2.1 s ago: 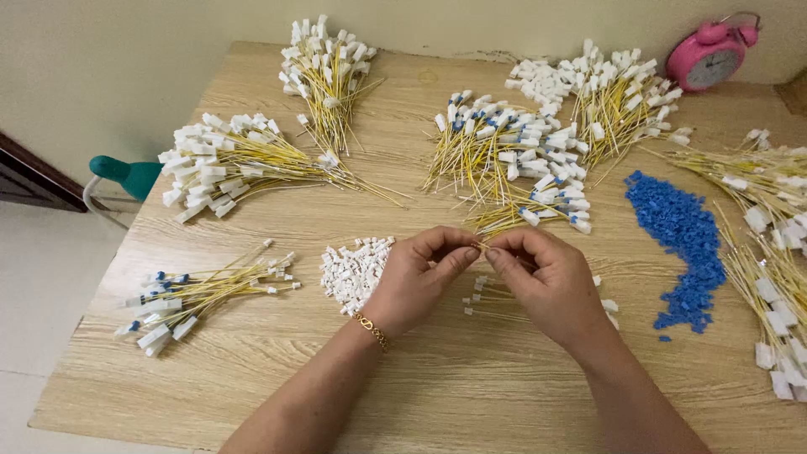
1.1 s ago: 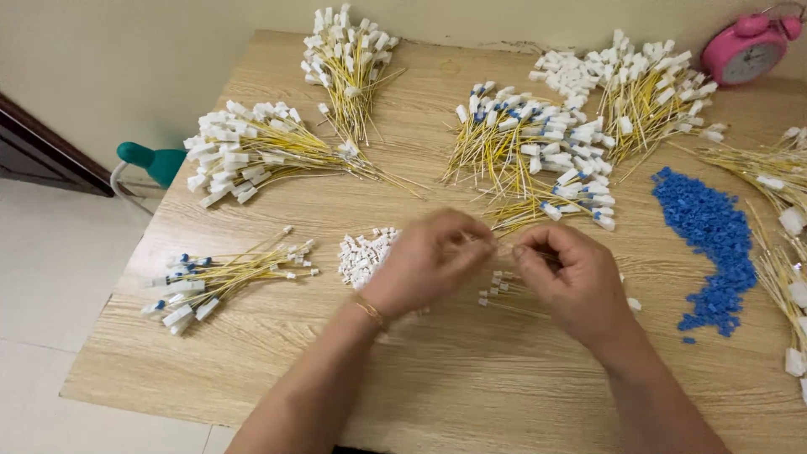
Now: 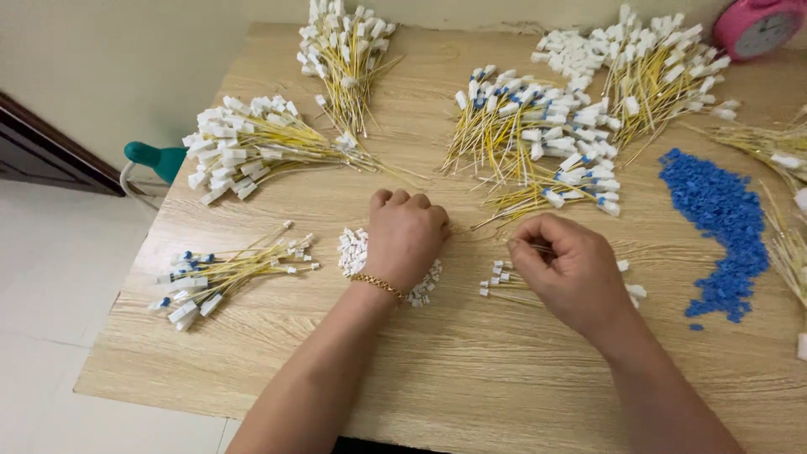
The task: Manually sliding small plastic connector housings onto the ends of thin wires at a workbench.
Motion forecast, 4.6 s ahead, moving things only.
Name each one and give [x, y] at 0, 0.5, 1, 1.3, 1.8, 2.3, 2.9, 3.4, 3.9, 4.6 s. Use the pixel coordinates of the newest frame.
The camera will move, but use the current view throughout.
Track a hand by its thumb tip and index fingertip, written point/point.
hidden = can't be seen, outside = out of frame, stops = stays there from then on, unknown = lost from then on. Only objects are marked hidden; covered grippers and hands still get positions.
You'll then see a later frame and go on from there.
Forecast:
yellow wire lead with blue and white plug: [514, 241] [520, 242] [523, 238] [525, 236] [526, 241] [535, 245] [537, 247] [535, 246] [536, 246] [530, 242]
left hand: [447, 230]/[437, 228] [482, 223]/[491, 229] [490, 237]/[500, 227] [494, 240]/[504, 230] [483, 231]/[498, 221] [485, 236]/[500, 228] stops

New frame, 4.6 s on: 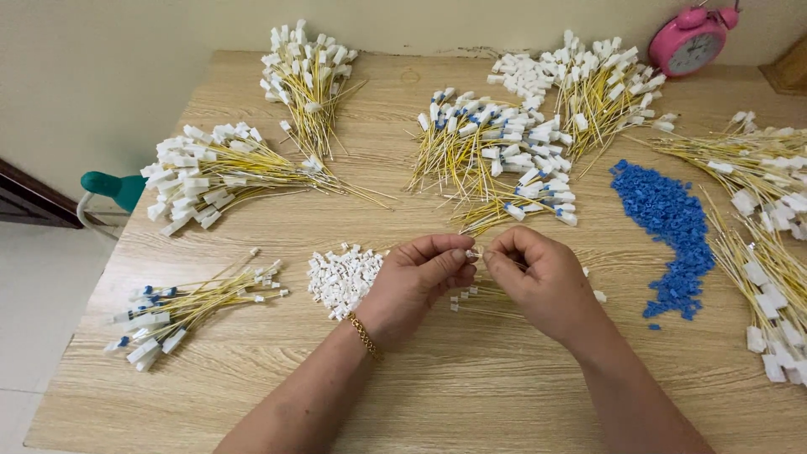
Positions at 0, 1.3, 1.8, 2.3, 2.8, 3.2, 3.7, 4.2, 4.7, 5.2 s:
yellow wire lead with blue and white plug: [494, 256] [506, 264] [505, 261] [502, 260] [496, 258] [498, 263] [534, 288] [534, 288] hidden hidden
yellow wire lead with blue and white plug: hidden hidden hidden hidden hidden hidden [529, 213] [566, 210] [499, 255] [466, 239]
left hand: [456, 253]/[468, 243] [458, 254]/[472, 246] [460, 255]/[472, 247] [460, 254]/[470, 245] [457, 255]/[465, 243] [465, 259]/[470, 254] [487, 274]/[490, 259] [494, 291]/[503, 253] [488, 265]/[488, 253] [460, 250]/[460, 246]
right hand: [489, 259]/[491, 262] [490, 262]/[498, 263] [491, 262]/[496, 266] [487, 259]/[488, 260] [483, 258]/[483, 259] [483, 259]/[484, 261] [568, 211]/[570, 199] [602, 214]/[614, 199] [522, 268]/[529, 251] [474, 253]/[475, 225]

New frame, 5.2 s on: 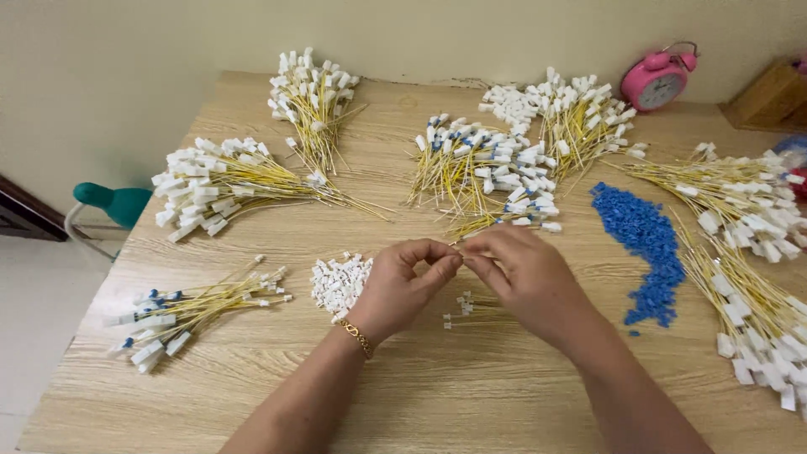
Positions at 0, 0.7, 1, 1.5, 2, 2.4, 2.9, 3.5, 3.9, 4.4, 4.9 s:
left hand: [455, 263]/[455, 260] [439, 256]/[448, 250] [440, 256]/[446, 252] [443, 256]/[450, 251] [433, 259]/[433, 256] [340, 253]/[338, 244] [341, 257]/[340, 257] [437, 256]/[438, 245] [439, 265]/[445, 252] stops
right hand: [469, 265]/[470, 240] [470, 257]/[469, 253] [464, 261]/[459, 255] [466, 259]/[462, 256] [460, 267]/[459, 263] [469, 260]/[470, 262] [473, 261]/[477, 264] [469, 264]/[469, 267] stops

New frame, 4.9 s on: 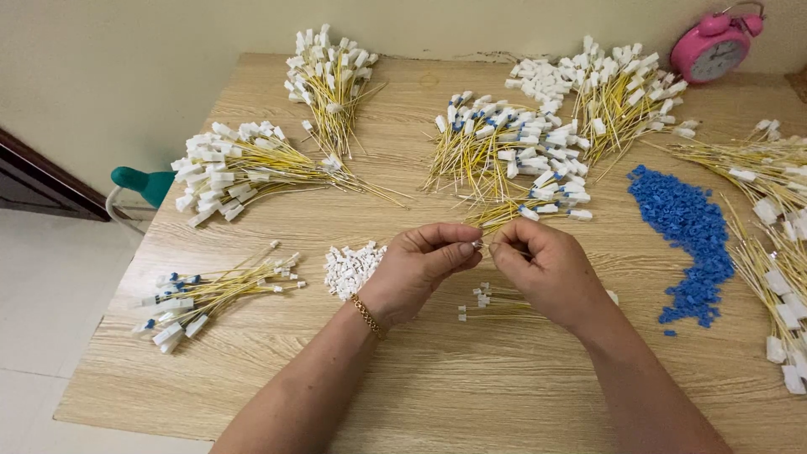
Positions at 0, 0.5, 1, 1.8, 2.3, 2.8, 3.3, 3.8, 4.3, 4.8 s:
yellow wire lead with blue and white plug: [497, 246] [507, 251] [509, 251] [505, 251] [502, 250] [501, 251] [507, 252] [531, 279] stops
yellow wire lead with blue and white plug: hidden hidden hidden hidden hidden hidden hidden [530, 216] [549, 234] [513, 236]
left hand: [464, 248]/[473, 236] [467, 248]/[475, 237] [467, 248]/[473, 241] [468, 249]/[476, 241] [466, 249]/[473, 243] [468, 250]/[475, 243] [471, 253]/[481, 245] [491, 276]/[487, 255] [497, 250]/[479, 195] [474, 246]/[475, 247]
right hand: [496, 250]/[498, 257] [496, 254]/[501, 253] [494, 254]/[498, 254] [492, 251]/[495, 254] [488, 253]/[492, 255] [486, 250]/[490, 251] [492, 247]/[491, 240] [579, 217]/[587, 205] [599, 228]/[606, 217] [560, 248]/[561, 231]

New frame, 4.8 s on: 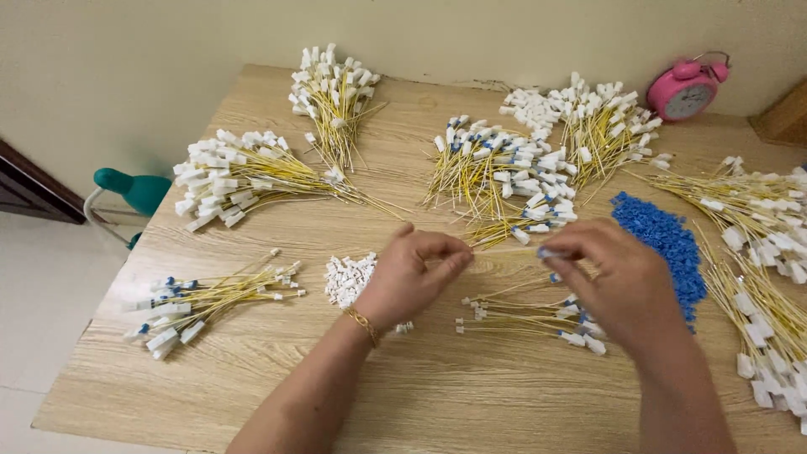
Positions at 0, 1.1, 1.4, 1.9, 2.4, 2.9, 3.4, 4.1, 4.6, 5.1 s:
yellow wire lead with blue and white plug: [504, 251] [471, 245] [479, 249] [481, 248] [488, 253] [489, 255] [481, 255] [471, 248] stops
left hand: [467, 259]/[467, 260] [450, 250]/[455, 244] [454, 252]/[458, 248] [454, 251]/[464, 244] [454, 249]/[457, 247] [452, 248]/[458, 251] [452, 250]/[457, 253] [368, 255]/[357, 252] [392, 264]/[386, 259] [400, 240]/[389, 241]
right hand: [548, 263]/[549, 247] [483, 252]/[480, 253] [476, 253]/[474, 247] [478, 251]/[477, 251] [476, 254]/[479, 254] [476, 255]/[476, 256] [475, 255]/[474, 258] [473, 257]/[473, 258] [470, 257]/[471, 257] [466, 259]/[467, 262]

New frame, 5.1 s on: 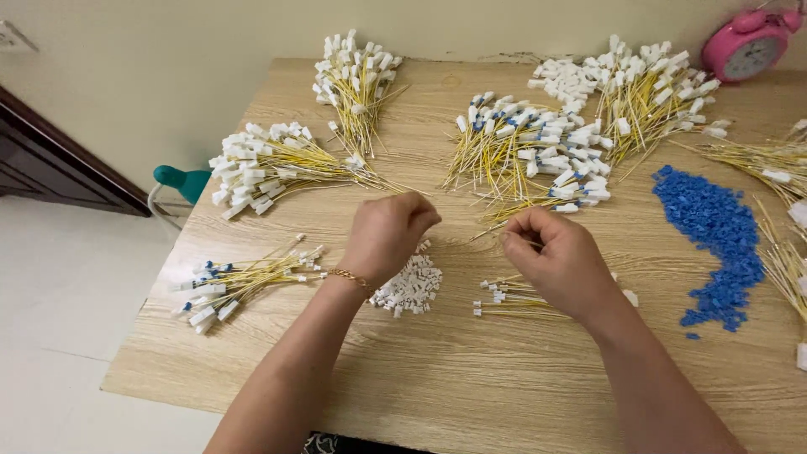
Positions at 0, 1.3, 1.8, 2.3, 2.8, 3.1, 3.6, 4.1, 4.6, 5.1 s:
yellow wire lead with blue and white plug: [509, 231] [518, 237] [518, 242] [520, 243] [520, 246] [518, 246] [557, 289] hidden hidden hidden
yellow wire lead with blue and white plug: hidden hidden hidden hidden hidden hidden [534, 215] [531, 214] [535, 255] [497, 231]
left hand: [436, 222]/[426, 224] [473, 227]/[487, 223] [475, 232]/[487, 226] [479, 235]/[491, 230] [484, 240]/[492, 233] [484, 240]/[493, 234] [513, 279]/[515, 273] [497, 241]/[500, 220] [524, 267]/[524, 259] [486, 239]/[484, 238]
right hand: [505, 239]/[506, 243] [506, 239]/[512, 239] [504, 243]/[509, 244] [505, 244]/[511, 244] [502, 246]/[510, 245] [498, 244]/[503, 246] [594, 211]/[602, 207] [580, 215]/[592, 200] [568, 272]/[569, 261] [497, 240]/[495, 225]

